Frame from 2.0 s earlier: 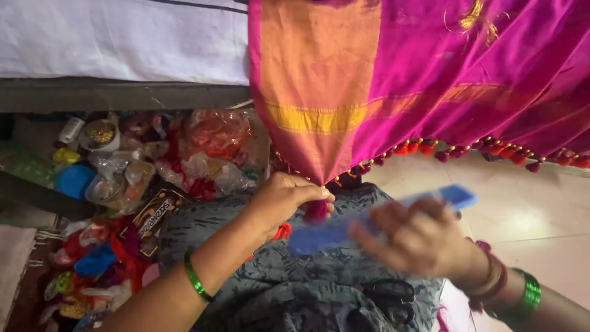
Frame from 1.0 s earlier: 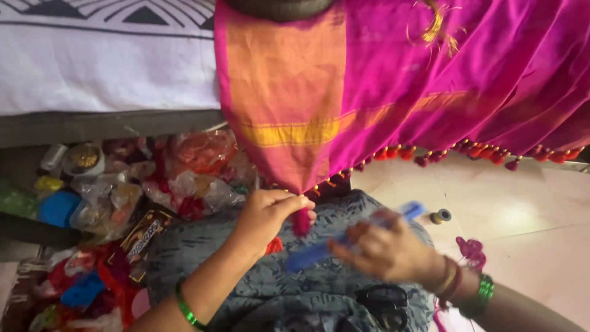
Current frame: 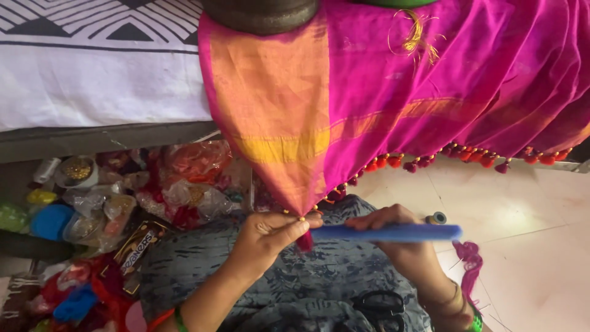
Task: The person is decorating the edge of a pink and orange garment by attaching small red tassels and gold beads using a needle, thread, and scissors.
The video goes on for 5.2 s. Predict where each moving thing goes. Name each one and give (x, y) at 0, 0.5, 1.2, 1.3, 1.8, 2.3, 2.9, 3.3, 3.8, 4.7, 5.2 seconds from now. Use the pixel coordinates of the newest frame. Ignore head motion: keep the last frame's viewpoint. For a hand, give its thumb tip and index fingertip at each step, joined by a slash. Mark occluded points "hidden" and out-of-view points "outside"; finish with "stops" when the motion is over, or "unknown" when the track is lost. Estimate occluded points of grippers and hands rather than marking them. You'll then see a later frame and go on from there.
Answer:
blue plastic comb: (383, 233) (348, 232) (350, 273) (342, 278) (332, 277) stops
pink and orange garment: (364, 96) (366, 96) (368, 99) (367, 96) (372, 96) (376, 99) (377, 98) (382, 99) (381, 100) (377, 98) (386, 101)
magenta thread tassel: (304, 239) (294, 238) (290, 235) (297, 228) (298, 234) (312, 229) (311, 225) stops
red thread skein with needle: (271, 256) (267, 255) (269, 258) (174, 317) (201, 305) (208, 305) (191, 306) (219, 293) (202, 297) (214, 291) (211, 292)
left hand: (303, 226)/(314, 222) (295, 220)/(305, 221) (294, 219)/(302, 221) (295, 220)/(303, 219) (303, 248)/(294, 244) (306, 222)/(315, 220) (309, 225)/(314, 219) (312, 230)/(310, 221) (309, 216)/(315, 216) (307, 219)/(311, 216) (308, 223)/(305, 212)
right hand: (368, 233)/(374, 227) (351, 242)/(317, 226) (350, 292)/(326, 283) (349, 291)/(323, 276) (302, 222)/(298, 224) (315, 234)/(321, 218) (308, 229)/(302, 227) (310, 225)/(308, 220) (312, 232)/(308, 225) (310, 228)/(314, 215) (312, 226)/(304, 225)

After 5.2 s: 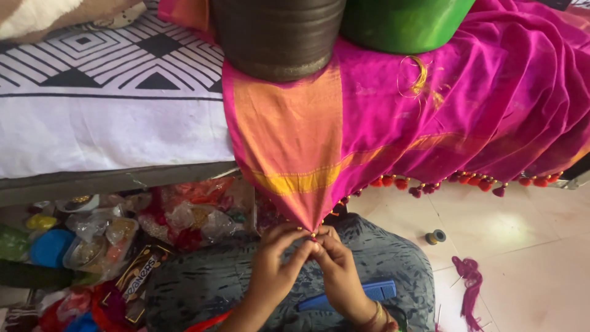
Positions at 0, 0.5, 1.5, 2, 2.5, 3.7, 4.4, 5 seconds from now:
pink and orange garment: (382, 124) (377, 122) (373, 124) (377, 122) (375, 125) (369, 119) (375, 116) (375, 115)
magenta thread tassel: (313, 241) (309, 240) (313, 247) (312, 251) (311, 255) hidden (307, 247) (297, 251)
red thread skein with needle: (212, 321) (213, 320) (200, 326) (208, 324) (204, 328) outside (192, 331) outside
left hand: (309, 244)/(305, 232) (312, 247)/(309, 242) (308, 243)/(313, 239) (312, 245)/(310, 240) (307, 245)/(314, 243) (302, 243)/(312, 238) (302, 238)/(310, 237) (294, 241)/(300, 243)
right hand: (312, 246)/(304, 245) (313, 239)/(308, 230) (322, 249)/(323, 246) (412, 126)/(408, 126) (318, 281)/(314, 276) (308, 286)/(287, 250) (319, 292)/(313, 256) (317, 287)/(315, 280)

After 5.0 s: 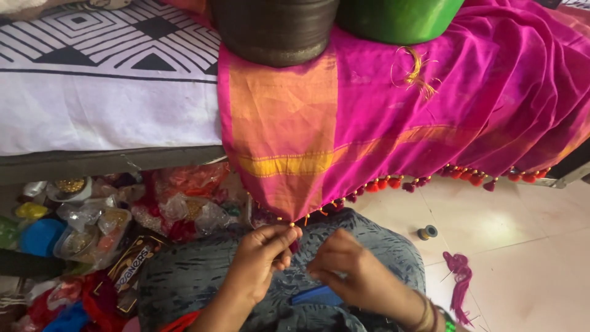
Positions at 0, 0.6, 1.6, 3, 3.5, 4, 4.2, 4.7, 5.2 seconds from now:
magenta thread tassel: (294, 244) hidden (269, 245) hidden (270, 245) (290, 241) (291, 240) (294, 241) (298, 241)
red thread skein with needle: (183, 322) (277, 264) (194, 323) (196, 321) (193, 323) (280, 267) (281, 267) (196, 319) (203, 319)
strand of gold thread: (301, 256) (299, 227) hidden hidden hidden (299, 237) (298, 243) stops
left hand: (291, 234)/(297, 237) (293, 236)/(293, 235) (280, 237)/(277, 232) (285, 244)/(284, 233) (285, 237)/(280, 233) (287, 248)/(289, 240) (289, 246)/(288, 241) (279, 242)/(280, 230) (295, 245)/(293, 238)
right hand: (313, 277)/(312, 270) (326, 242)/(313, 231) (283, 227)/(268, 215) (306, 255)/(290, 243) (289, 229)/(273, 214) (321, 246)/(309, 238) (318, 267)/(303, 254) (288, 226)/(286, 222) (305, 237)/(307, 237)

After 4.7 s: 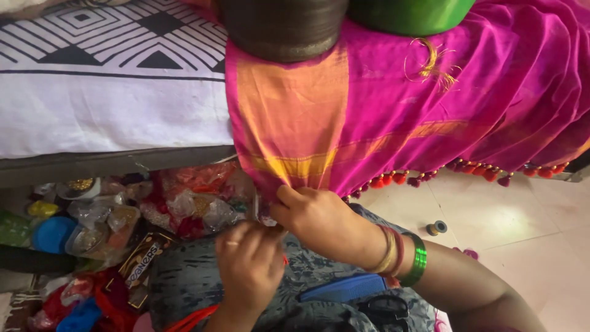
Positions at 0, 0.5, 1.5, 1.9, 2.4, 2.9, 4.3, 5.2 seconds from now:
pink and orange garment: (385, 109) (382, 114) (379, 112) (379, 111) (379, 114) (375, 114) stops
magenta thread tassel: (296, 237) (299, 237) (305, 245) (298, 240) (295, 240) (293, 238) hidden hidden
red thread skein with needle: (195, 317) (204, 316) (182, 324) (177, 325) (184, 323) (203, 314) (196, 317) (197, 316)
strand of gold thread: (300, 240) (302, 239) (300, 235) (294, 227) (295, 231) (298, 238) hidden hidden
left hand: (280, 239)/(281, 227) (296, 241)/(294, 234) (301, 243)/(296, 240) (280, 228)/(273, 232) (285, 236)/(282, 231) (298, 249)/(293, 248) (289, 243)/(291, 239) (295, 249)/(296, 246)
right hand: (289, 223)/(287, 219) (306, 234)/(309, 234) (309, 234)/(305, 234) (306, 235)/(306, 234) (303, 238)/(304, 233) (302, 235)/(303, 229) (310, 252)/(287, 232) (304, 249)/(304, 240)

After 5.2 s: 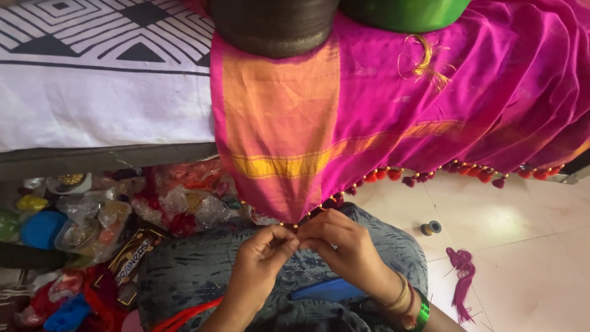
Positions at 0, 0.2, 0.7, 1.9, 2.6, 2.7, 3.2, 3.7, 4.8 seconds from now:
magenta thread tassel: hidden (297, 237) (293, 229) (293, 231) hidden hidden hidden (293, 230) (290, 225)
red thread skein with needle: (195, 310) (200, 310) (201, 306) (186, 316) (196, 309) (195, 310) (196, 311) (186, 312) (199, 308)
strand of gold thread: hidden hidden (303, 241) (297, 233) hidden hidden hidden (317, 229) (301, 243)
left hand: (295, 244)/(296, 241) (298, 254)/(296, 247) (311, 255)/(303, 246) (284, 234)/(283, 238) (301, 244)/(301, 235) (295, 243)/(297, 239) (294, 246)/(290, 235) (305, 242)/(300, 238) (297, 248)/(294, 247)
right hand: (304, 244)/(304, 234) (315, 227)/(310, 222) (309, 241)/(310, 241) (325, 240)/(311, 230) (314, 238)/(306, 220) (302, 239)/(301, 219) (301, 246)/(293, 229) (333, 222)/(332, 213) (308, 252)/(307, 248)

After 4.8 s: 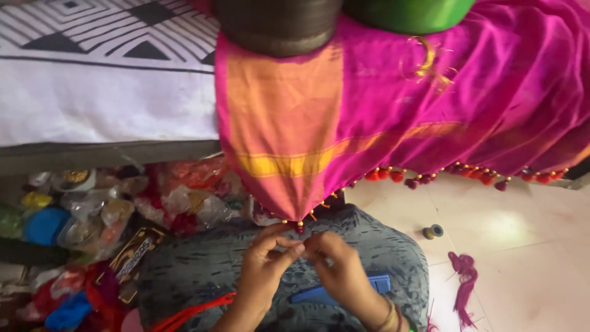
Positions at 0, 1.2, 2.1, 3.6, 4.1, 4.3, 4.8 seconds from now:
black-handled scissors: hidden (411, 292) (355, 278) (357, 274) stops
pink and orange garment: (380, 107) (380, 107) (365, 100) (375, 97) stops
magenta thread tassel: (299, 229) (299, 229) (279, 221) (291, 208) (285, 209) stops
red thread skein with needle: (201, 307) (186, 319) (171, 324) (269, 262) stops
strand of gold thread: (303, 243) (285, 213) (281, 218) hidden hidden hidden hidden
left hand: (299, 249)/(297, 248) (291, 223)/(284, 222) (272, 222)/(270, 224) (286, 208)/(287, 204) (284, 206)/(282, 202) (289, 202)/(286, 191) (287, 201)/(288, 196)
right hand: (311, 253)/(310, 249) (419, 322)/(419, 319) (392, 324)/(383, 293) (376, 327)/(387, 311) (376, 314)/(377, 302) (380, 311)/(380, 298) (377, 314)/(382, 302)

